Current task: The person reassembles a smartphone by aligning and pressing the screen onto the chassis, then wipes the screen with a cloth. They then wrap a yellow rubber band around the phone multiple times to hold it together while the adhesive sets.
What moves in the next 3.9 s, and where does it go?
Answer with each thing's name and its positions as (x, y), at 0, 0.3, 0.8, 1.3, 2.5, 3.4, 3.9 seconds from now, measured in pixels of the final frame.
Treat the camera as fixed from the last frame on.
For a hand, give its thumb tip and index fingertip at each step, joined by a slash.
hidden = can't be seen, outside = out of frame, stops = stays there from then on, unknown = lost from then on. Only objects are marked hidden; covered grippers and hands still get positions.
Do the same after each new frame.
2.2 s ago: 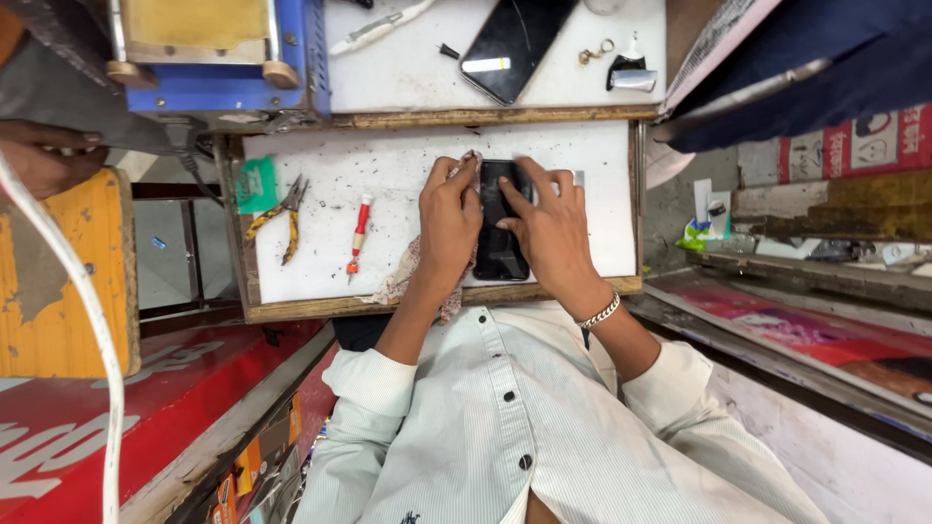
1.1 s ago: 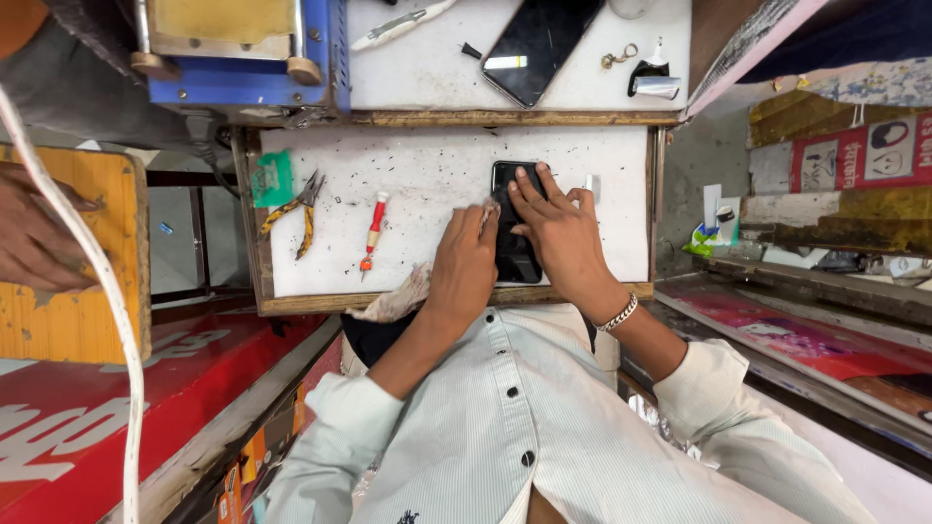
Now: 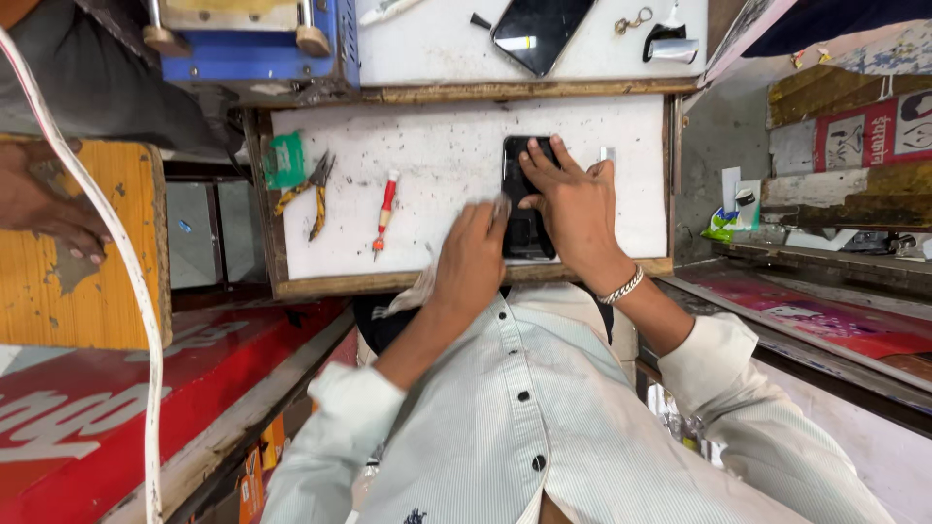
maroon smartphone: (529, 198) (529, 198) (530, 194) (547, 195) (548, 204) stops
floral cloth rag: (415, 291) (428, 281) (489, 266) (460, 255) (483, 207) (477, 223) (488, 316)
left hand: (490, 254)/(503, 216) (485, 258)/(499, 228) (485, 289)/(504, 265) (455, 216)/(461, 205) (494, 226)/(488, 202) (471, 219)/(468, 198) (479, 207)/(484, 183)
right hand: (525, 201)/(524, 159) (522, 200)/(524, 157) (517, 197)/(525, 116) (555, 150)/(579, 126) (522, 228)/(507, 188) (517, 225)/(505, 184) (515, 229)/(518, 178)

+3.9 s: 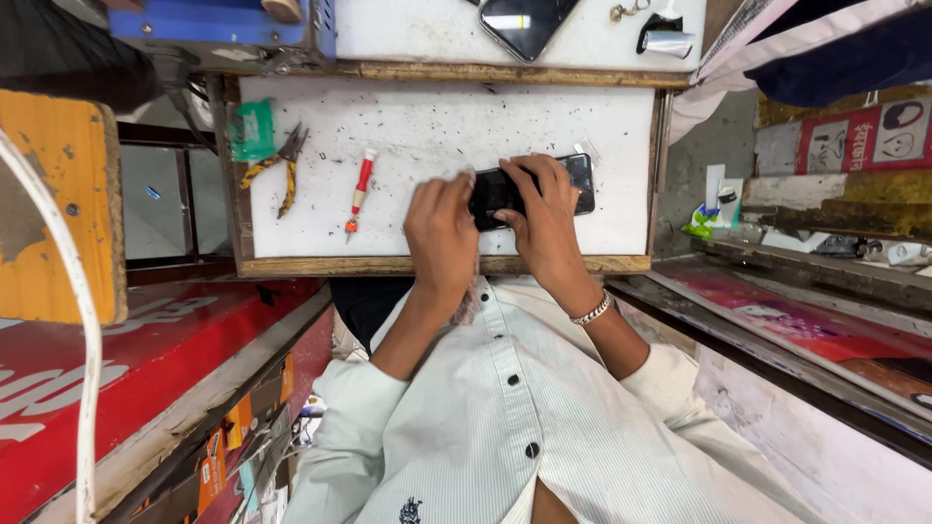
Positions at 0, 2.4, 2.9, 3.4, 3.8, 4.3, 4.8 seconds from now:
maroon smartphone: (532, 191) (509, 203) (505, 201) (503, 189) (594, 146) (568, 166) (546, 175)
floral cloth rag: (466, 303) (395, 186) stops
yellow rubber band: hidden hidden hidden outside (479, 154) (464, 148) (489, 163)
orange rubber band: hidden hidden hidden outside (490, 190) stops
right hand: (499, 216)/(504, 164) (503, 220)/(519, 173) (505, 217)/(515, 168) (513, 210)/(523, 160) (585, 159)/(603, 145) (599, 160)/(547, 173) (580, 163)/(519, 176)

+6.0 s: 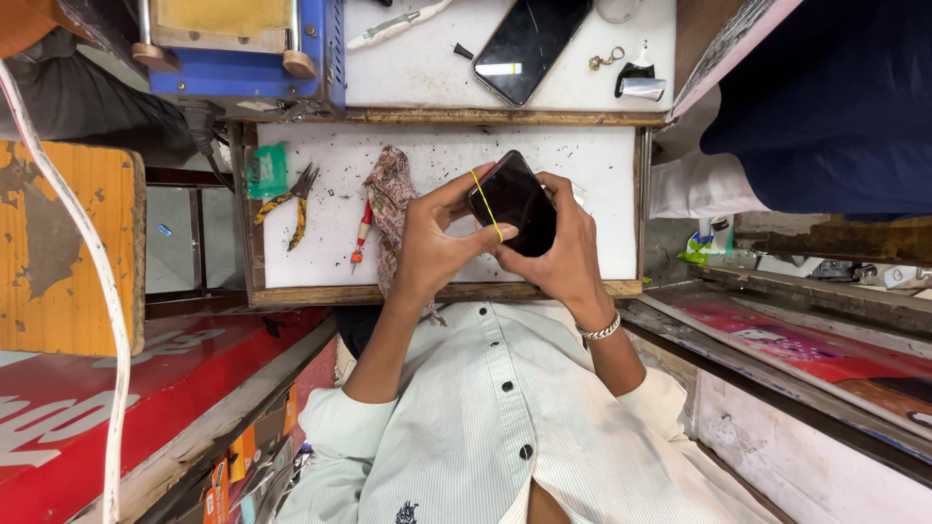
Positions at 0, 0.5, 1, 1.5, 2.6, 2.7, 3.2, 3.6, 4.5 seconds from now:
maroon smartphone: (515, 204) (557, 211) (529, 220) (545, 222) (586, 214) (586, 217) (568, 215) (571, 197) (559, 208)
yellow rubber band: (486, 205) (555, 192) (527, 201) (540, 210) (586, 197) (588, 196) (568, 192) (568, 189) (551, 218)
left hand: (507, 236)/(492, 172) (542, 286)/(522, 216) (497, 251)/(492, 221) (511, 281)/(505, 277) (565, 301)/(530, 281) (559, 299)/(534, 275) (527, 287)/(516, 276) (511, 253)/(493, 258) (552, 299)/(535, 302)
right hand: (495, 247)/(536, 180) (590, 213)/(528, 181) (551, 196)/(517, 192) (565, 194)/(546, 190) (625, 192)/(554, 172) (643, 177)/(553, 176) (610, 207)/(544, 162) (609, 173)/(563, 171) (544, 199)/(548, 154)

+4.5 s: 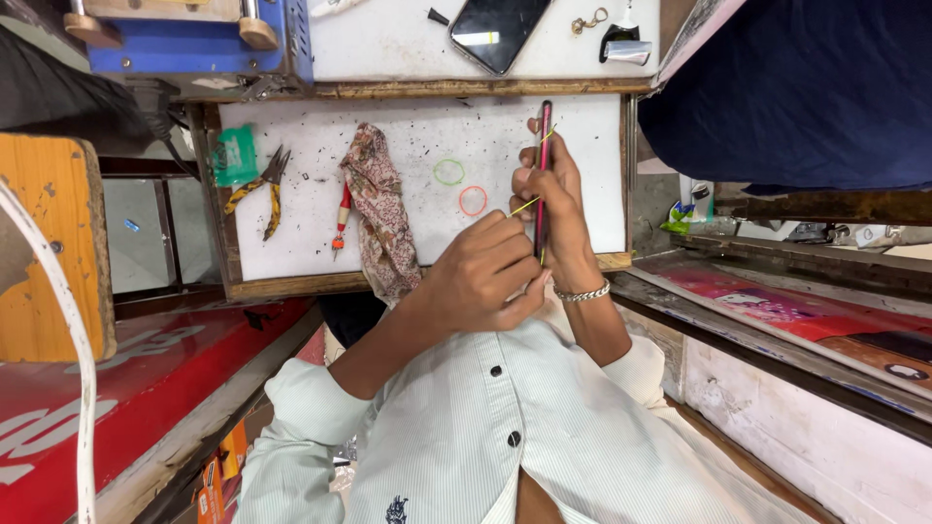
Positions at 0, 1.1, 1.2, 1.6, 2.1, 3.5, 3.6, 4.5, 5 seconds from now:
maroon smartphone: (543, 183) (569, 180) (575, 178) (537, 146) (614, 171) (544, 177) (559, 174) (563, 192) (530, 209)
yellow rubber band: (536, 194) (572, 174) (577, 173) (544, 140) (615, 167) (548, 168) (562, 166) (564, 184) (533, 201)
green rubber band: (449, 172) (449, 172) (449, 172) (449, 172) (449, 172) (442, 155) (437, 168) (424, 179) (417, 186)
left hand: (540, 276)/(523, 280) (508, 282)/(519, 257) (517, 268)/(514, 237) (505, 232)/(508, 223) (443, 196)/(441, 178) (438, 168)/(440, 143) (439, 174)/(433, 168) (475, 225)/(470, 208) (438, 197)/(458, 196)
right hand: (528, 174)/(529, 127) (612, 142)/(522, 114) (623, 137)/(536, 115) (535, 162)/(583, 100) (645, 142)/(592, 151) (533, 175)/(515, 135) (546, 171)/(532, 128) (552, 181)/(532, 151) (552, 197)/(494, 184)

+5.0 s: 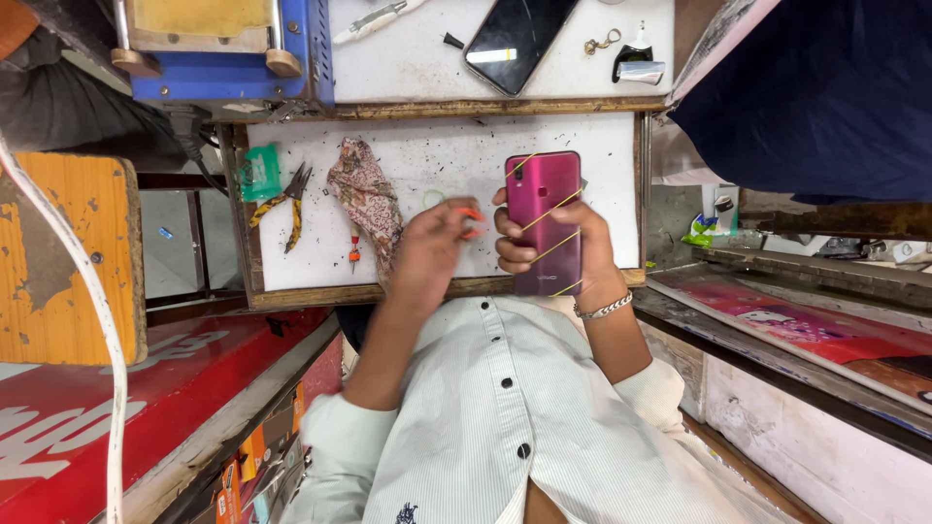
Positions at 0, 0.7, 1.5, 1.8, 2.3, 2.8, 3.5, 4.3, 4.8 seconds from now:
maroon smartphone: (545, 223) (535, 219) (609, 173) (593, 202) (545, 220) (510, 202) (512, 233) (508, 245) (581, 184)
yellow rubber band: (548, 215) (535, 211) (612, 175) (594, 194) (547, 213) (520, 205) (512, 230) (511, 244) (582, 189)
green rubber band: (434, 199) (434, 201) (434, 203) (433, 203) (454, 230) (477, 217) (463, 226) (490, 238) (571, 182)
orange rubber band: (472, 220) (490, 202) (517, 143) stops
left hand: (455, 211)/(473, 210) (476, 195)/(472, 208) (429, 204)/(433, 186) (444, 219)/(440, 211) (419, 219)/(425, 244) (499, 246)/(481, 187) (466, 237)/(462, 189) (475, 284)/(500, 233) (529, 282)/(527, 265)
right hand: (567, 212)/(509, 198) (553, 213)/(493, 189) (586, 193)/(592, 148) (578, 204)/(559, 167) (562, 213)/(508, 195) (500, 227)/(523, 169) (515, 260)/(495, 188) (487, 258)/(504, 189) (555, 211)/(593, 136)

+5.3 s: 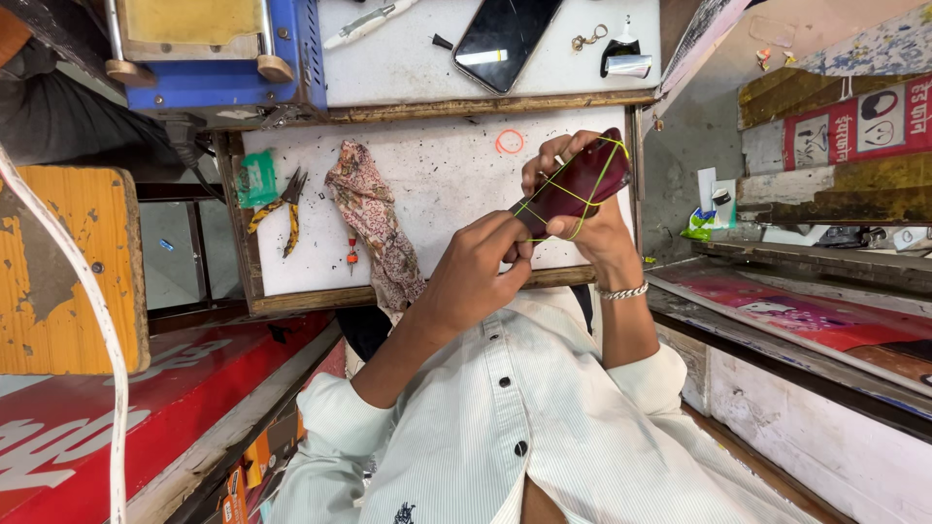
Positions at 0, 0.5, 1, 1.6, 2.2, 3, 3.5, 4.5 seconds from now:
maroon smartphone: (572, 185) (558, 185) (552, 205) (535, 167) (532, 203) (548, 163) (581, 163) (543, 140)
yellow rubber band: (572, 191) (555, 193) (561, 197) (539, 168) (535, 208) (551, 164) (580, 161) (546, 129)
green rubber band: (553, 186) (535, 200) (542, 208) (525, 188) (521, 180) (542, 152) (573, 169) (540, 139)
left hand: (524, 259)/(520, 251) (521, 262)/(512, 258) (519, 266)/(510, 259) (528, 265)/(528, 244) (505, 272)/(498, 225) (505, 270)/(508, 244) (539, 295)/(534, 234) (487, 195)/(499, 186)
right hand: (547, 231)/(567, 153) (558, 230)/(550, 158) (563, 227)/(552, 167) (519, 170)/(513, 132) (521, 216)/(501, 174) (525, 147)/(569, 81) (581, 148)/(637, 99) (563, 140)/(612, 89)

